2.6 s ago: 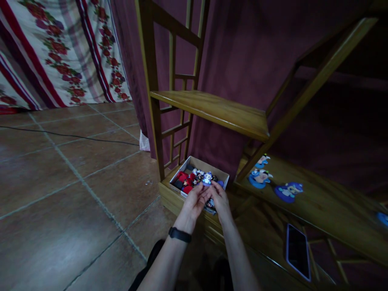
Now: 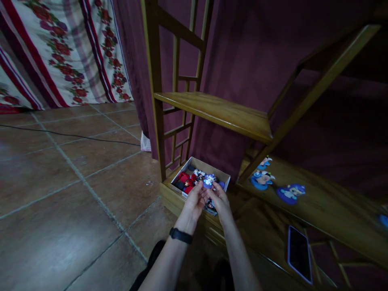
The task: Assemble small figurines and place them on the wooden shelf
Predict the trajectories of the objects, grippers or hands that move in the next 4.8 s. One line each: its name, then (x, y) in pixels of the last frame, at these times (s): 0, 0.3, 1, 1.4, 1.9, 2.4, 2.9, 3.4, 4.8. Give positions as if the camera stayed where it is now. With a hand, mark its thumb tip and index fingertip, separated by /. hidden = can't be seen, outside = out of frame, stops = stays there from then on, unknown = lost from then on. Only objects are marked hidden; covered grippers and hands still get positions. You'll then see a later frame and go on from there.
left hand: (202, 182)/(205, 182) (202, 182)/(208, 184) (204, 186)/(206, 186) (206, 187)/(208, 187) (209, 189)/(207, 187) stops
right hand: (208, 188)/(210, 181) (207, 190)/(210, 181) (207, 190)/(209, 180) (207, 190)/(210, 180) (209, 189)/(210, 180) (210, 189)/(209, 180) (209, 189)/(211, 182) (214, 188)/(213, 182) (217, 186)/(217, 179)

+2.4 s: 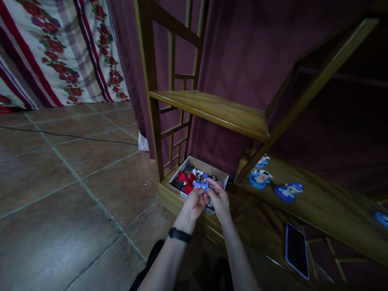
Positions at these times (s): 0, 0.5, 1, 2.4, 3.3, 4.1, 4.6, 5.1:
small purple and white figurine with round base: (201, 185) (208, 182) (210, 180) (214, 183) (214, 183) (209, 181) stops
right hand: (208, 188)/(208, 179) (208, 189)/(209, 182) (212, 188)/(212, 182) (215, 185)/(215, 178) (213, 187)/(214, 179) (213, 187)/(213, 181) (208, 189)/(209, 181) (207, 190)/(208, 182)

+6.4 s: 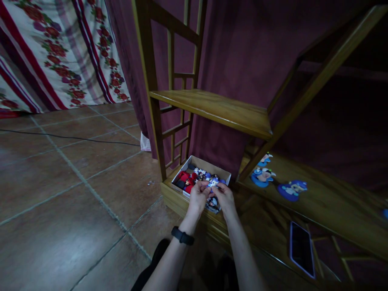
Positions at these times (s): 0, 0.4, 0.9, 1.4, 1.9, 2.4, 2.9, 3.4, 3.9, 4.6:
left hand: (213, 186)/(208, 185) (213, 187)/(208, 185) (209, 186)/(206, 181) (207, 185)/(204, 180) (207, 185)/(205, 177) (209, 186)/(207, 177) (207, 185)/(207, 178) (205, 184)/(206, 182) (204, 184)/(208, 183) (205, 183)/(211, 182)
right hand: (212, 186)/(212, 185) (212, 186)/(212, 185) (214, 186)/(214, 181) (214, 185)/(212, 181) (210, 187)/(210, 180) (210, 188)/(211, 179) stops

